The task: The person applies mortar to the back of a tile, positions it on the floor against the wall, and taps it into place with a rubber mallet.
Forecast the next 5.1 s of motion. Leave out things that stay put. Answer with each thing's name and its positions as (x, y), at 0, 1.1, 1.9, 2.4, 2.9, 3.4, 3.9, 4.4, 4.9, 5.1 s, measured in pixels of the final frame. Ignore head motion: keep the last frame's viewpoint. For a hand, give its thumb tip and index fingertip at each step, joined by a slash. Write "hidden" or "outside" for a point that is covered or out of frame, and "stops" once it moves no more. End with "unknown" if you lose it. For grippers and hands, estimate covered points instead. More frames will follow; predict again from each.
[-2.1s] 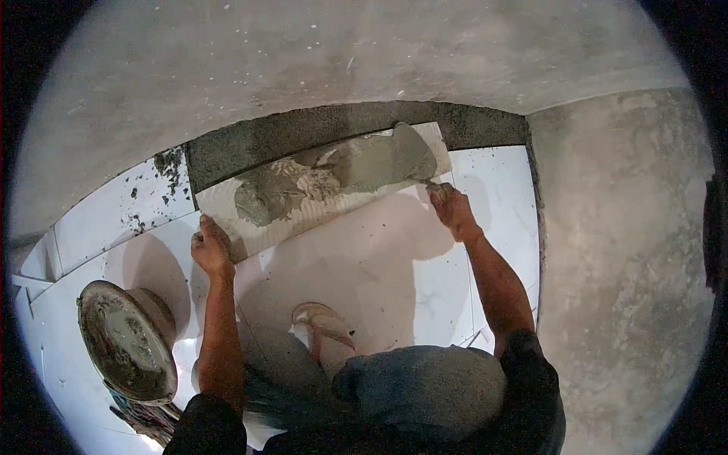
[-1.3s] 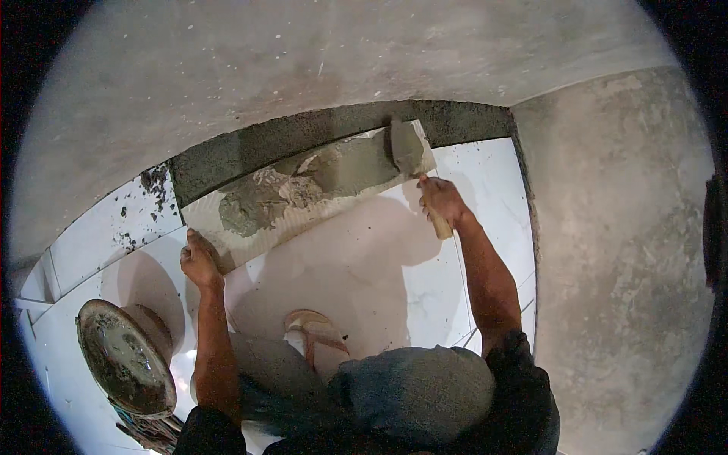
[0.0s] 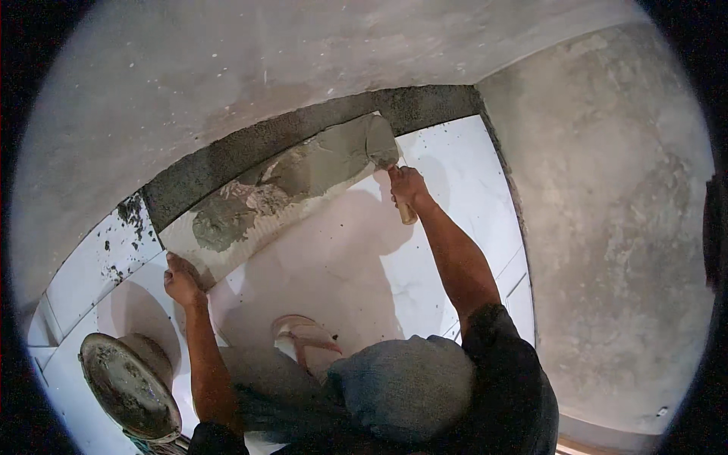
long rectangular tile: (282, 191) (263, 199) (245, 207) (235, 204) (251, 194) (260, 193) (248, 198) (248, 196) (258, 194) (263, 195)
trowel with wooden handle: (389, 166) (319, 212) (242, 245) (227, 228) (274, 201) (349, 165) (230, 258) (310, 285) (268, 248) (308, 237)
left hand: (167, 253)/(181, 265) (168, 270)/(185, 252) (175, 266)/(187, 246) (170, 264)/(185, 243) (201, 262)/(197, 240) (201, 263)/(194, 240) (168, 259)/(191, 240) (165, 260)/(189, 241) stops
right hand: (390, 167)/(393, 181) (330, 209)/(336, 225) (247, 245)/(268, 250) (228, 232)/(254, 207) (279, 202)/(305, 187) (346, 166)/(367, 174) (245, 274)/(260, 261) (327, 301)/(324, 293) (283, 272)/(289, 253) (319, 253)/(330, 246)

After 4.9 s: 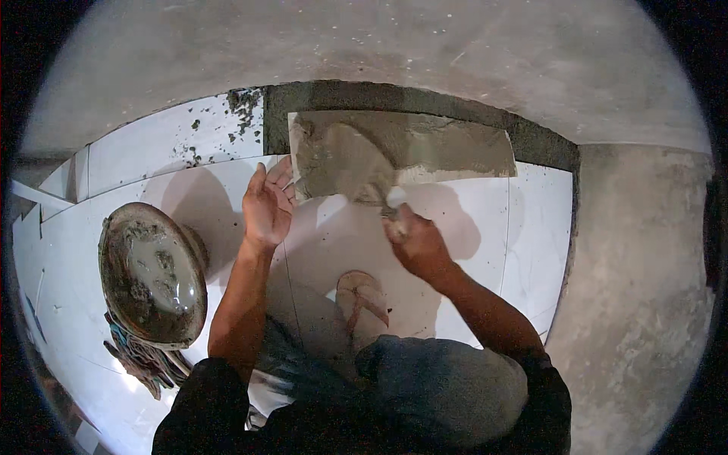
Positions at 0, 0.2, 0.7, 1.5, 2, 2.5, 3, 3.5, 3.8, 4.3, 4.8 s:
long rectangular tile: (402, 148) (402, 151) (403, 151) (403, 150) (386, 147) (383, 143) (376, 143) (386, 138) (396, 143) (404, 147) (408, 150)
trowel with wooden handle: (381, 200) (418, 208) (467, 231) (462, 210) (364, 200) (386, 149) (365, 147) (363, 177) (389, 172) (449, 191) (469, 196)
right hand: (387, 229)/(398, 214) (423, 227)/(432, 225) (476, 240)/(476, 238) (466, 222)/(472, 222) (391, 237)/(398, 214) (409, 172)/(416, 146) (384, 157)/(402, 147) (386, 203)/(390, 180) (405, 198)/(419, 186) (456, 204)/(460, 204) (474, 203)/(470, 210)

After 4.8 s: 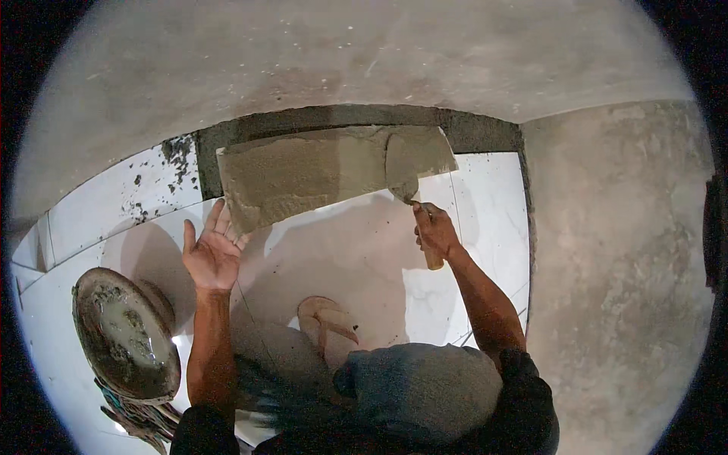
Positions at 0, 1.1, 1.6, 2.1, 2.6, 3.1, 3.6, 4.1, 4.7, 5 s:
long rectangular tile: (337, 168) (344, 170) (334, 167) (335, 193) (339, 179) (318, 200) (338, 172) (345, 169) stops
trowel with wooden handle: (409, 199) (444, 217) (426, 176) (117, 312) (117, 322) (138, 320) (402, 204) (464, 188) (478, 204) (458, 189)
left hand: (190, 219)/(225, 199) (219, 214)/(228, 211) (235, 237)/(228, 217) (276, 219)/(273, 209) (272, 194)/(285, 200) (255, 216)/(261, 204) (242, 220)/(251, 215) (228, 217)/(233, 210) (228, 222)/(236, 223) (225, 220)/(233, 218)
right hand: (415, 205)/(414, 213) (454, 221)/(449, 228) (444, 192)/(443, 196) (156, 295)/(128, 274) (116, 309)/(118, 302) (151, 310)/(145, 278) (423, 244)/(419, 229) (456, 218)/(465, 205) (473, 224)/(476, 217) (473, 194)/(463, 202)

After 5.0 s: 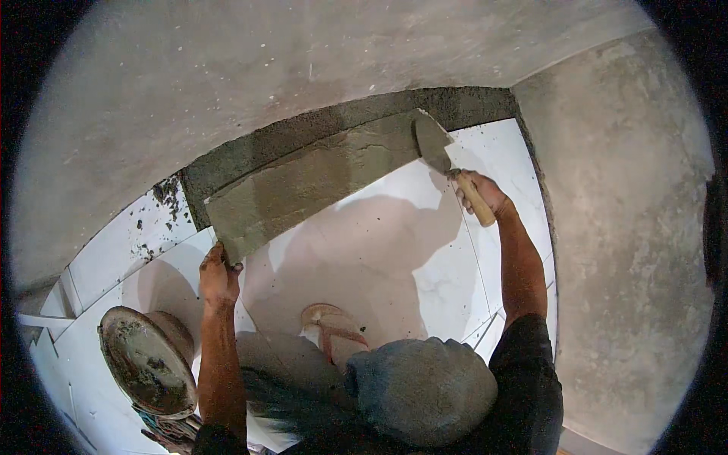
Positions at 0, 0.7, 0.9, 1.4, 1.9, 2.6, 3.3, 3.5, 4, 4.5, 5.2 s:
trowel with wooden handle: (447, 171) (447, 181) (457, 169) (478, 195) (432, 198) (409, 201) (461, 156) (473, 152) (458, 129) (493, 163) (476, 137)
left hand: (218, 247)/(226, 243) (220, 247)/(225, 246) (219, 245)/(224, 244) (205, 239)/(212, 236) (201, 235)/(210, 231) (210, 242)/(216, 237) (213, 254)/(219, 252) (219, 252)/(225, 249) (204, 244)/(211, 240) (204, 241)/(210, 239) (224, 257)/(232, 260)
right hand: (464, 173)/(455, 183) (460, 183)/(456, 190) (470, 173)/(464, 179) (489, 203)/(484, 209) (438, 198)/(431, 206) (426, 199)/(411, 207) (471, 155)/(457, 159) (468, 166)/(469, 165) (461, 161)/(467, 147) (501, 188)/(503, 172) (476, 166)/(480, 154)

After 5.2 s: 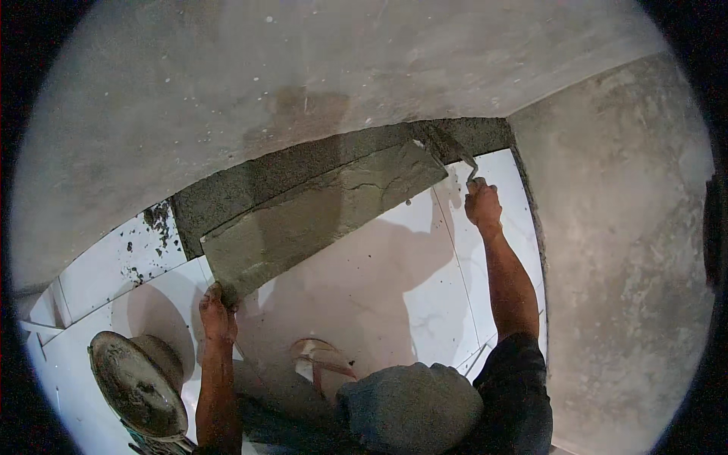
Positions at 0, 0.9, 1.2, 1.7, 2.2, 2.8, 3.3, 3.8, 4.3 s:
long rectangular tile: (324, 214) (306, 229) (295, 233) (284, 221) (320, 215) (324, 210) (321, 210) stops
trowel with wooden handle: (471, 168) (115, 363) (140, 387) (162, 372) (441, 185) (456, 165) (440, 176) (433, 167) (391, 196)
left hand: (214, 285)/(222, 288) (254, 265)/(260, 259) (244, 252)/(254, 249) (244, 270)/(253, 266) (224, 282)/(236, 278) (216, 287)/(225, 281) stops
right hand: (470, 198)/(474, 186) (130, 368)/(119, 343) (143, 391)/(138, 369) (181, 388)/(176, 354) (451, 211)/(451, 201) (458, 194)/(462, 183) (438, 208)/(443, 193) (432, 195)/(441, 186) (393, 228)/(400, 209)

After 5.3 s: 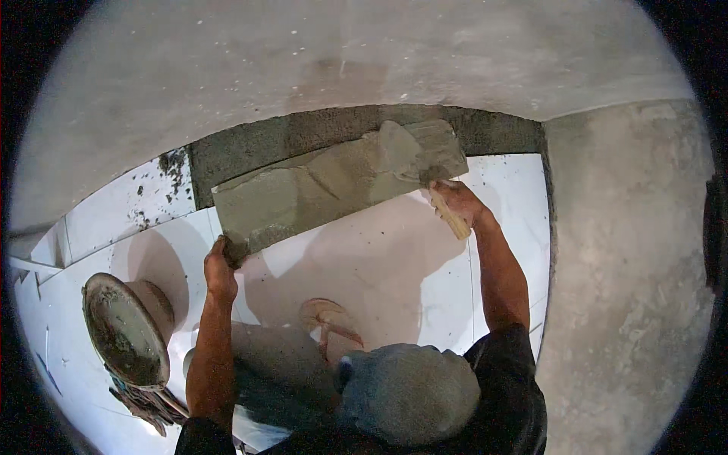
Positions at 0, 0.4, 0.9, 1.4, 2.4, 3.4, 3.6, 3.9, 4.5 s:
long rectangular tile: (340, 184) (339, 183) (336, 185) (338, 192) (330, 192) (286, 220) (303, 196) (356, 181) (366, 149)
trowel with wooden handle: (425, 179) (462, 174) (416, 145) (434, 122) (508, 155) (140, 334) (144, 325) (144, 325) hidden
left hand: (221, 238)/(234, 235) (220, 238)/(232, 236) (226, 248)/(236, 238) (224, 260)/(231, 245) (226, 263)/(236, 254) (248, 248)/(251, 235) (236, 243)/(245, 230) (214, 250)/(222, 236) (155, 219)/(161, 202)
right hand: (431, 184)/(429, 193) (464, 177)/(462, 184) (441, 177)/(431, 155) (457, 154)/(450, 135) (513, 177)/(517, 165) (130, 331)/(143, 310) (327, 167)/(335, 148) (491, 195)/(487, 192) (455, 149)/(454, 146)

